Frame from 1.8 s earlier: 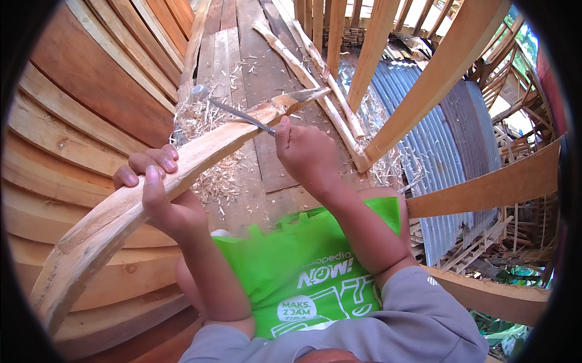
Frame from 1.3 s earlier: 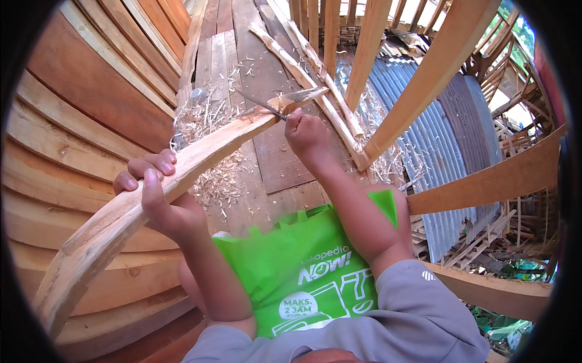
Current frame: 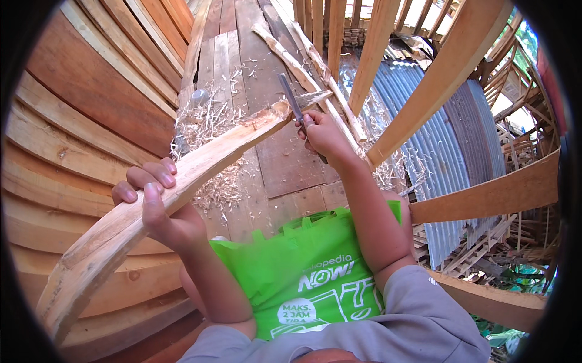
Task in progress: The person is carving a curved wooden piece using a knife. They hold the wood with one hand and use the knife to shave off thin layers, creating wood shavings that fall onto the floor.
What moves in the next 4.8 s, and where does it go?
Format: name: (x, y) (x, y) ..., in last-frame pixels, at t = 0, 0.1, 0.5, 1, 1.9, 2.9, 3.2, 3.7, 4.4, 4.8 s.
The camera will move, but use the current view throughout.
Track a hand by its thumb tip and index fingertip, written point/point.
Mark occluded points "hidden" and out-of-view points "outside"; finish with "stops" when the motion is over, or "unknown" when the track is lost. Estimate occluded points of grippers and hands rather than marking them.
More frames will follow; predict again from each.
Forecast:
long pale wooden stick with pointed tip: (191, 170) (191, 169) (192, 169) (197, 169) (171, 188) (173, 185) (185, 174) (194, 166) (188, 169) (184, 177)
dark-handled knife: (296, 110) (292, 111) (277, 104) (334, 87) (267, 121) (277, 123) (308, 112) (370, 84) (356, 82) (284, 119)
left hand: (151, 189)/(134, 192) (151, 190)/(133, 192) (182, 180)/(166, 173) (182, 180)/(168, 173) (193, 181)/(152, 185) (190, 184)/(150, 187) (188, 187)/(149, 188) (188, 187)/(149, 188) (189, 184)/(153, 181) (191, 189)/(168, 161)
right hand: (303, 116)/(298, 127) (301, 114)/(295, 127) (282, 115)/(289, 138) (322, 105)/(333, 124) (278, 128)/(282, 140) (271, 107)/(292, 135) (297, 98)/(318, 124) (371, 93)/(378, 101) (352, 92)/(361, 81) (279, 139)/(278, 109)

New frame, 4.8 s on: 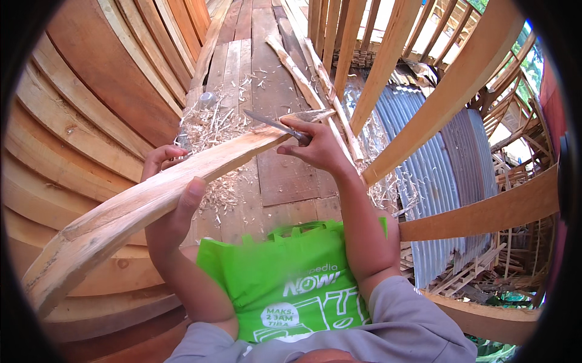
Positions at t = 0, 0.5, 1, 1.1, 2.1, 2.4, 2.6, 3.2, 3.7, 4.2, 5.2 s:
long pale wooden stick with pointed tip: (191, 172) (171, 179) (169, 175) (169, 174) (172, 171) (175, 168) (177, 167) (184, 176) (185, 165) (188, 171) (192, 178)
dark-handled knife: (289, 131) (281, 133) (280, 133) (279, 133) (280, 131) (276, 131) (275, 132) (277, 135) (278, 136) (282, 127) (286, 117)
left hand: (200, 182)/(180, 154) (226, 334)/(197, 277) unknown
right hand: (283, 149)/(285, 121) (279, 143)/(280, 123) (279, 143)/(281, 124) (278, 143)/(281, 124) (280, 143)/(281, 123) (280, 140)/(282, 121) (276, 143)/(279, 123) (279, 142)/(282, 123) (278, 141)/(284, 122) (288, 139)/(294, 145) (295, 136)/(300, 137)

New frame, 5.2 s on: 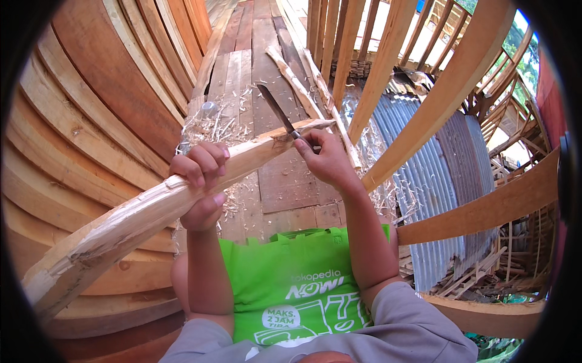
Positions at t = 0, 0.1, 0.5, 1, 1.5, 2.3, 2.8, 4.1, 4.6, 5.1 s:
long pale wooden stick with pointed tip: (198, 180) (201, 178) (200, 167) (205, 164) (203, 163) (198, 165) (178, 175) (127, 137) (124, 138) (128, 156)
dark-handled knife: (288, 125) (292, 133) (276, 128) (300, 122) (298, 121) (277, 125) (265, 129) (374, 155) (379, 103) (359, 96)
left hand: (222, 200)/(196, 180) (220, 199)/(195, 178) (210, 192)/(186, 170) (211, 191)/(184, 170) (210, 189)/(183, 169) (210, 188)/(182, 166) (216, 186)/(192, 164) (221, 142)/(204, 127) (219, 130)/(201, 124) (217, 139)/(196, 133)
right hand: (297, 143)/(302, 145) (299, 140)/(303, 147) (301, 128)/(304, 151) (313, 125)/(314, 142) (314, 124)/(314, 144) (302, 123)/(303, 142) (292, 129)/(294, 148) (394, 184)/(394, 175) (386, 135)/(401, 127) (334, 104)/(345, 119)

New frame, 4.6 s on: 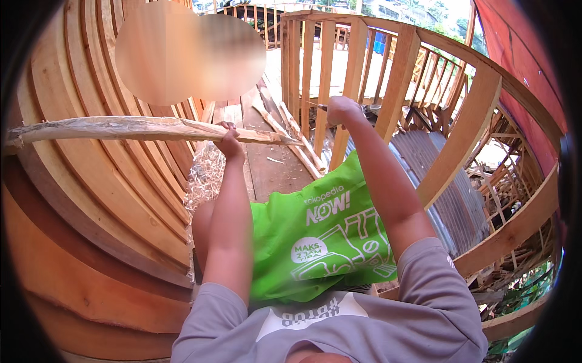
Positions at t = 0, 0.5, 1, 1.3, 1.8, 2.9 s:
long pale wooden stick with pointed tip: (177, 129) (181, 137) (197, 138) (197, 138) (203, 136) (199, 133)
dark-handled knife: (322, 107) (314, 111) (301, 132) (304, 116) (336, 127) (339, 156)
right hand: (329, 123)/(338, 118) (301, 118)/(309, 126) (292, 136)/(305, 144) (297, 122)/(305, 130) (335, 150)/(335, 152) (335, 167)/(346, 164)

